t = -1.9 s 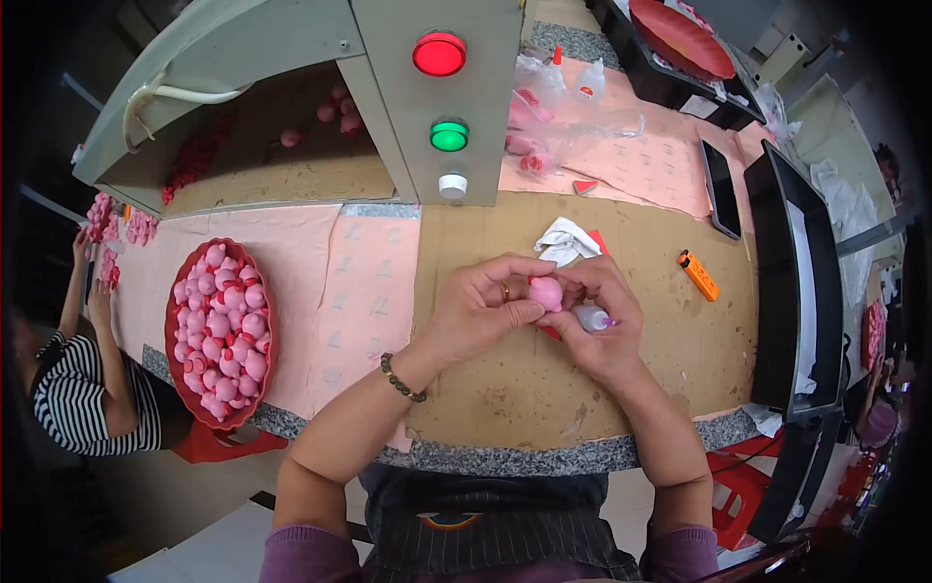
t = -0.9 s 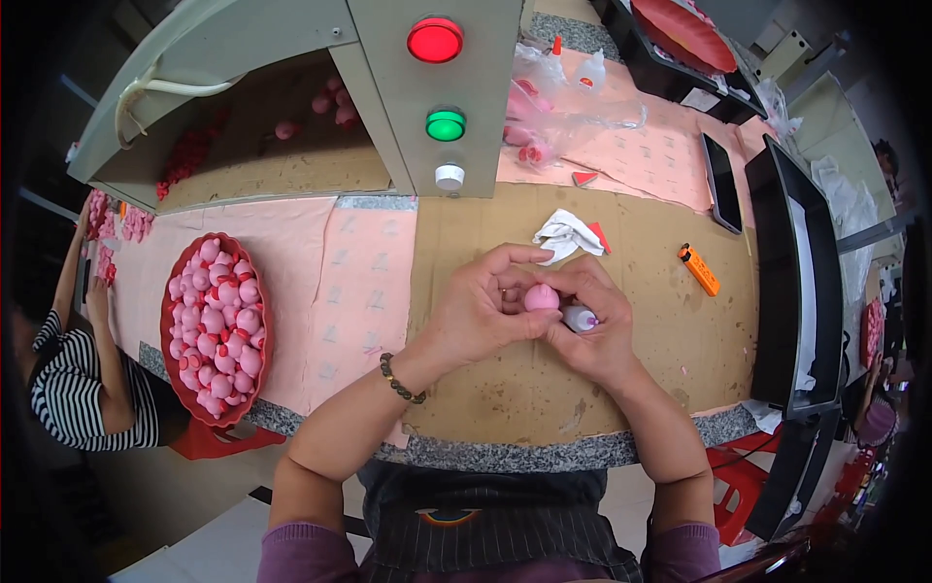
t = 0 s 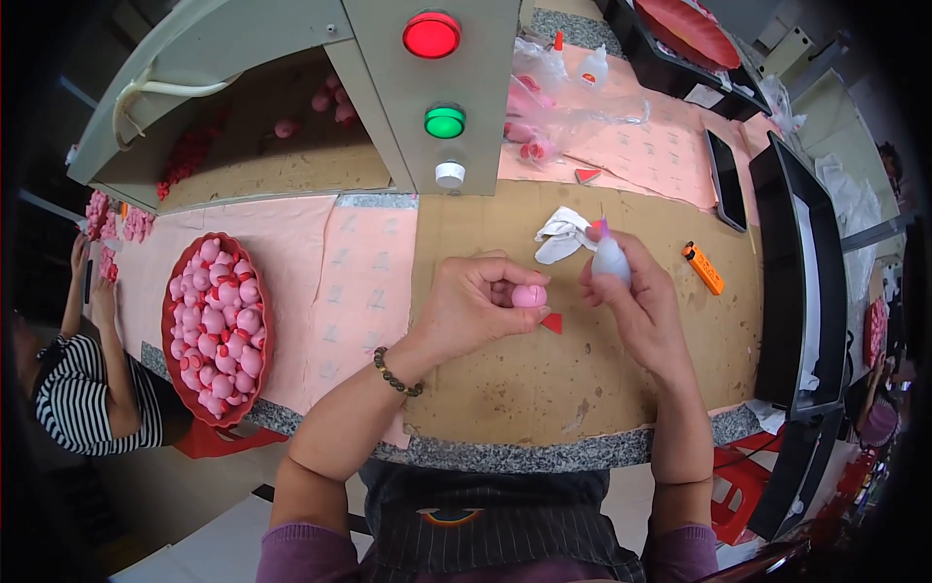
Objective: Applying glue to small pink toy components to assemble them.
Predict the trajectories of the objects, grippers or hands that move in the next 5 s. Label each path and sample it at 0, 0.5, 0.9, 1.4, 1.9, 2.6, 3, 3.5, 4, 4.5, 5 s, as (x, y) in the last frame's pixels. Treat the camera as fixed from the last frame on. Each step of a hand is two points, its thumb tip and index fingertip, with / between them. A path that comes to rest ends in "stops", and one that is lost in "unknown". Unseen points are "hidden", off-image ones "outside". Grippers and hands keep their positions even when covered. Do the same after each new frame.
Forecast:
small pink toy with red hat: (529, 296) (532, 309) (532, 313) (533, 313) (534, 314) (534, 312) (535, 311) (535, 311) (537, 305) (537, 277) (545, 288)
glue bottle with purple nozzle: (610, 261) (655, 290) (638, 295) (630, 295) (631, 296) (630, 299) (629, 300) (631, 302) (644, 285) (631, 237) (634, 237)
left hand: (534, 314)/(541, 286) (539, 325)/(546, 302) stops
right hand: (583, 284)/(593, 270) (642, 297)/(652, 286) (619, 298)/(630, 295) (611, 304)/(623, 296) (610, 303)/(622, 300) (606, 306)/(620, 303) (606, 304)/(619, 302) (608, 312)/(621, 303) (632, 286)/(636, 280) (612, 250)/(628, 233) (555, 302)/(562, 269)

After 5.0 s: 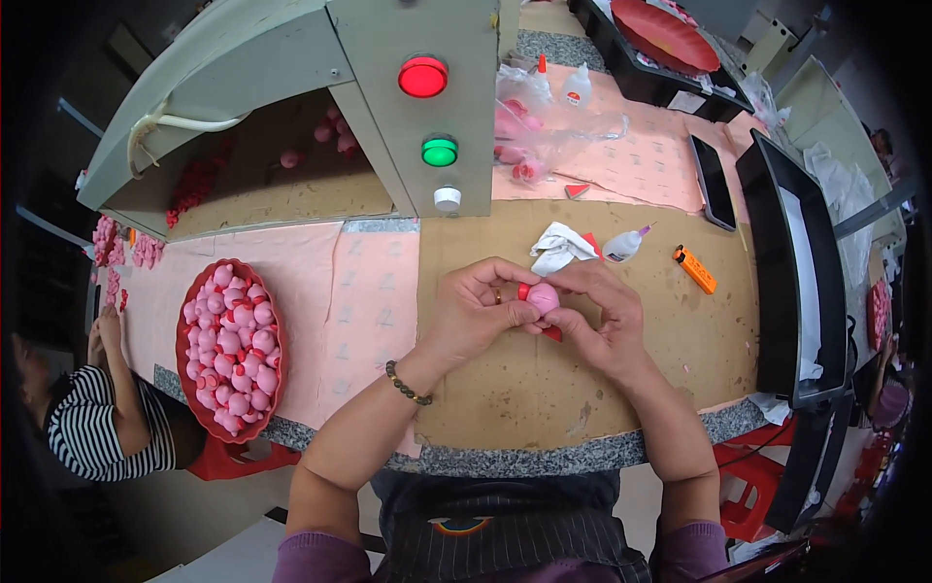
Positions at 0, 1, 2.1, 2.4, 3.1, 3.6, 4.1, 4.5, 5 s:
small pink toy with red hat: (542, 299) (533, 318) (534, 308) (544, 323) (519, 370) stops
left hand: (536, 310)/(538, 282) (533, 325)/(531, 315) (534, 313)/(540, 296) (540, 326)/(542, 308) (513, 388)/(516, 381) (510, 389)/(516, 385) (501, 391)/(510, 386) stops
right hand: (552, 311)/(556, 280) (548, 330)/(546, 313) (560, 314)/(554, 303) (562, 331)/(559, 321) (538, 381)/(532, 379) stops

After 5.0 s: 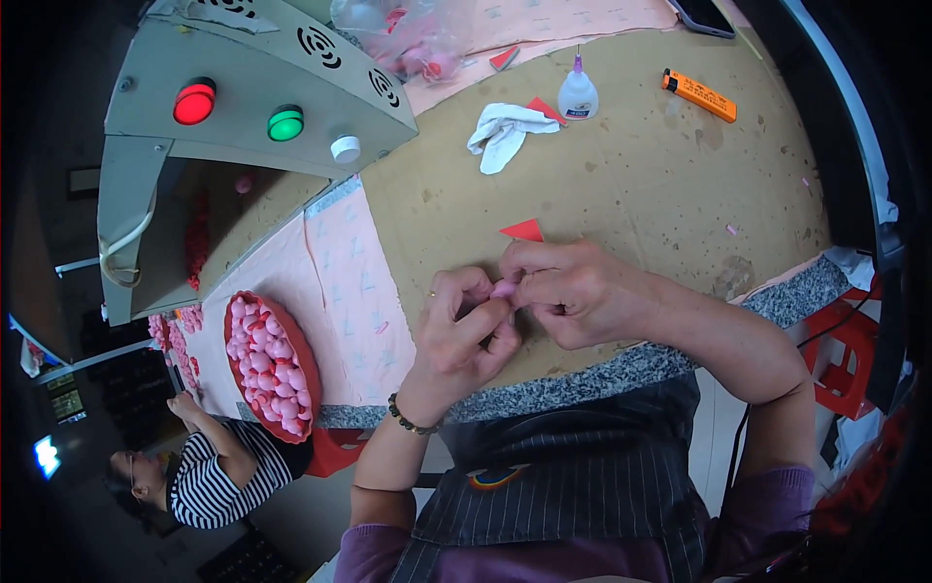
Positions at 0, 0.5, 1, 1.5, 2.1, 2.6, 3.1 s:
white wiping cloth: (508, 134) (508, 134) (508, 288) (509, 294) hidden hidden hidden
left hand: (505, 315)/(504, 308) (500, 312)/(504, 303) (504, 306)/(503, 298) stops
right hand: (536, 296)/(520, 305) (525, 200)/(503, 192) (546, 304)/(527, 293) (531, 327)/(526, 311) (568, 302)/(555, 296) (531, 283)/(520, 286) (528, 284)/(528, 285)

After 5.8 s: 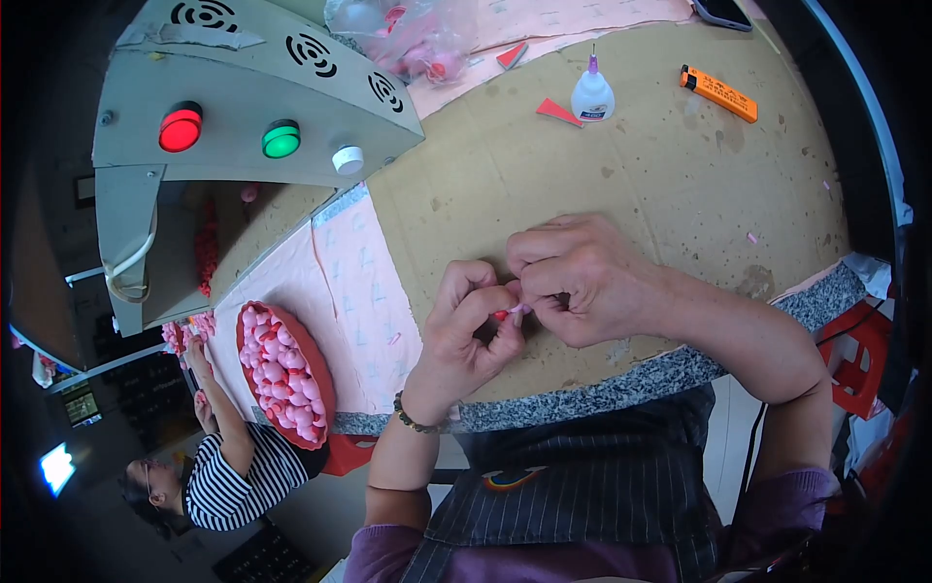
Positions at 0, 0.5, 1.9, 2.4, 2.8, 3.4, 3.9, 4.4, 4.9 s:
small pink toy with red hat: (514, 302) (507, 297) (542, 270) (539, 262) (544, 272) (470, 222) (509, 230) (487, 226) (487, 233)
red triangular sandpaper piece: (528, 235) (528, 235) (528, 235) (528, 235) (528, 235) (540, 233) (503, 232) (504, 201) (528, 189)
left hand: (518, 312)/(513, 300) (534, 320)/(489, 271) (551, 284)/(547, 254) (552, 279)/(546, 245) (556, 285)/(553, 261) (487, 235)/(462, 199) (526, 247)/(511, 211) (506, 241)/(491, 208) (502, 246)/(490, 213)
right hand: (546, 296)/(551, 299) (534, 294)/(530, 285) (571, 269)/(556, 264) (570, 259)/(558, 255) (570, 266)/(562, 264) (562, 224)/(559, 213) (516, 221)/(509, 220) (554, 177)/(546, 174) (543, 194)/(532, 187)

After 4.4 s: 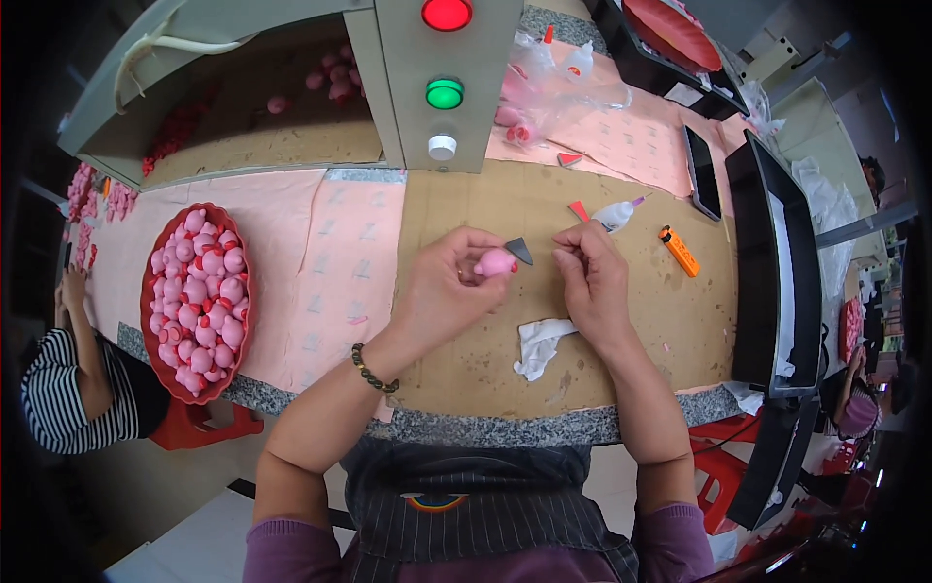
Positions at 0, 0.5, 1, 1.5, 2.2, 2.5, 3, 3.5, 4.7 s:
small pink toy with red hat: (497, 262) (498, 267) (505, 275) (503, 288) (504, 285) (498, 276) (502, 282) (503, 294) (503, 284)
red triangular sandpaper piece: (518, 251) (541, 251) (526, 281) (514, 291) (537, 275) (524, 275) (548, 280) (517, 297) (540, 266)
left hand: (508, 280)/(506, 251) (508, 281)/(506, 254) (516, 295)/(518, 262) (518, 306)/(515, 280) (514, 304)/(510, 276) (510, 298)/(504, 269) (514, 304)/(510, 273) (517, 311)/(514, 282) (514, 308)/(509, 275)
right hand: (561, 253)/(559, 248) (548, 260)/(549, 251) (535, 269)/(537, 261) (537, 278)/(536, 276) (549, 274)/(547, 277) (536, 276)/(534, 278) (553, 271)/(549, 272) (523, 290)/(521, 292) (540, 271)/(537, 275)

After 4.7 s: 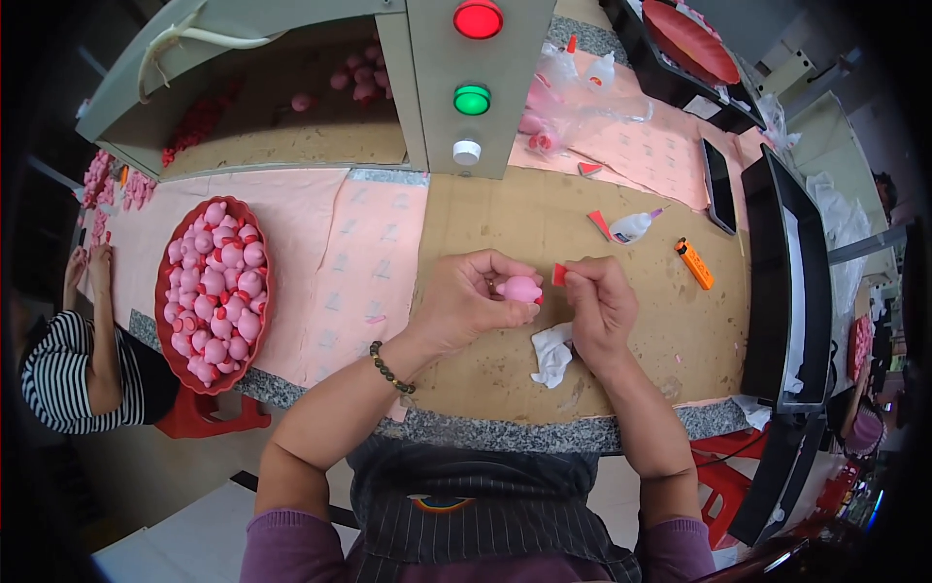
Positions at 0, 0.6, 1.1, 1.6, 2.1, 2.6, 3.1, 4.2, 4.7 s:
small pink toy with red hat: (521, 290) (527, 283) (531, 289) (526, 293) (529, 293) (529, 307) (533, 306) (524, 290) (522, 304)
red triangular sandpaper piece: (559, 274) (561, 273) (525, 306) (557, 265) (562, 278) (545, 296) (542, 281) (559, 283) (542, 299)
left hand: (531, 314)/(528, 282) (523, 291)/(532, 260) (521, 284)/(539, 277) (520, 282)/(536, 275) (519, 281)/(530, 279) (529, 298)/(533, 293) (531, 299)/(536, 288) (534, 309)/(536, 280) (531, 320)/(533, 293)
right hand: (559, 279)/(556, 283) (570, 272)/(566, 264) (546, 301)/(547, 299) (566, 267)/(563, 273) (566, 271)/(565, 278) (550, 282)/(552, 291) (560, 268)/(559, 276) (569, 281)/(563, 271) (555, 290)/(555, 291)

